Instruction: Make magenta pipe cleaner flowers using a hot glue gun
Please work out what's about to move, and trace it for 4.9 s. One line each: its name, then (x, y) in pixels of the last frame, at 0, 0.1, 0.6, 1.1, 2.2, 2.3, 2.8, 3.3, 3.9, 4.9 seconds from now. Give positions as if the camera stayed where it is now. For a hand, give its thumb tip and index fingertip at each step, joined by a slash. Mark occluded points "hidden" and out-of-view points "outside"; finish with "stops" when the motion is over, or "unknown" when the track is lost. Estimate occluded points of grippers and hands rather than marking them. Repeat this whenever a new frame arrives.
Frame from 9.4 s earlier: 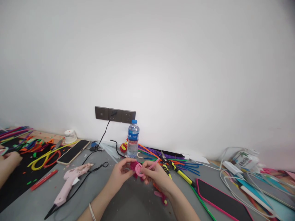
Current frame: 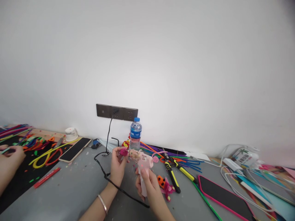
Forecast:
right hand: (143, 168)/(137, 174) (142, 168)/(137, 174) (139, 172)/(134, 178) (139, 171)/(135, 177) (140, 171)/(136, 177) (140, 171)/(135, 178) (137, 174)/(134, 182) (138, 173)/(134, 181) stops

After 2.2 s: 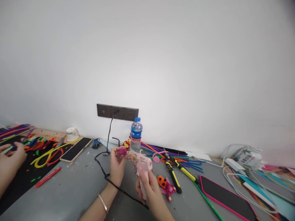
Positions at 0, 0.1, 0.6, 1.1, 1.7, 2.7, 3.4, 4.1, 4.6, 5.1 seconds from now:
right hand: (140, 171)/(136, 177) (141, 171)/(136, 178) (138, 174)/(135, 182) (139, 173)/(135, 181) (140, 171)/(137, 180) stops

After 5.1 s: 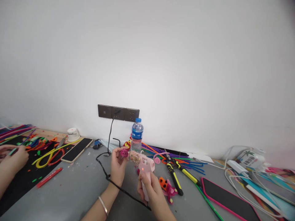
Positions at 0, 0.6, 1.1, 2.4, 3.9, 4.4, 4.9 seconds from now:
pink hot glue gun: (144, 165) (142, 166) (145, 165) (76, 178) (81, 177) (81, 177) hidden
magenta pipe cleaner flower head: (124, 153) (125, 153) (124, 152) (133, 159) (138, 160) (141, 163) (140, 160)
light pink pipe cleaner spiral: (157, 160) (157, 160) (157, 160) (157, 160) (156, 159) (144, 155) (143, 156)
left hand: (128, 154)/(123, 150) (132, 157)/(124, 151) (129, 154)/(123, 151) (137, 162)/(131, 158) (141, 164)/(140, 158) (144, 169)/(144, 158) (142, 166)/(141, 158)
right hand: (142, 172)/(139, 183) (140, 174)/(136, 181) (143, 172)/(140, 178) (76, 193)/(92, 176) (157, 160)/(155, 159) (146, 152)/(148, 157) (151, 150)/(154, 157)

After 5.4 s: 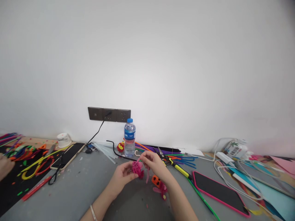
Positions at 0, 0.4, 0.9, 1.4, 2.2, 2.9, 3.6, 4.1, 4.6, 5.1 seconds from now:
magenta pipe cleaner flower head: (137, 167) (135, 166) (134, 164) (131, 161) (133, 163) (132, 162) (130, 162) (125, 157) (126, 158) (128, 158)
left hand: (139, 174)/(139, 165) (137, 172)/(138, 163) (136, 169)/(137, 161) (132, 166)/(133, 157) (135, 170)/(135, 160) (133, 168)/(134, 159) (132, 167)/(133, 158) (128, 160)/(127, 154) (129, 162)/(128, 154) (130, 163)/(128, 156)
right hand: (140, 156)/(141, 161) (142, 153)/(143, 158) (141, 158)/(144, 161) (136, 160)/(139, 163) (136, 159)/(140, 163) (135, 161)/(139, 163) (134, 160)/(136, 162) (142, 156)/(143, 161) (140, 160)/(142, 166) (140, 161)/(142, 167)

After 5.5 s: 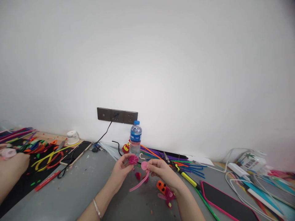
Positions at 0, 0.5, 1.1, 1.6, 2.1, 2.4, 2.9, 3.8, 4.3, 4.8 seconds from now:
magenta pipe cleaner flower head: (133, 160) (132, 161) (132, 161) (132, 162) (132, 162) (132, 162) (133, 162) (136, 165) (135, 162) (135, 163)
light pink pipe cleaner spiral: (144, 166) (140, 164) (137, 164) (137, 164) (137, 164) (136, 166) (137, 166) (138, 166) (138, 162) (139, 163)
left hand: (135, 163)/(133, 155) (135, 166)/(133, 157) (134, 165)/(133, 156) (134, 165)/(133, 156) (135, 166)/(134, 156) (135, 166)/(135, 156) (135, 166)/(135, 157) (138, 169)/(139, 162) (136, 165)/(137, 160) (136, 167)/(137, 160)
right hand: (146, 165)/(147, 170) (141, 163)/(143, 170) (138, 164)/(140, 169) (139, 163)/(141, 169) (138, 163)/(141, 169) (138, 164)/(141, 170) (139, 164)/(143, 168) (141, 164)/(144, 166) (142, 161)/(144, 160) (141, 165)/(139, 161)

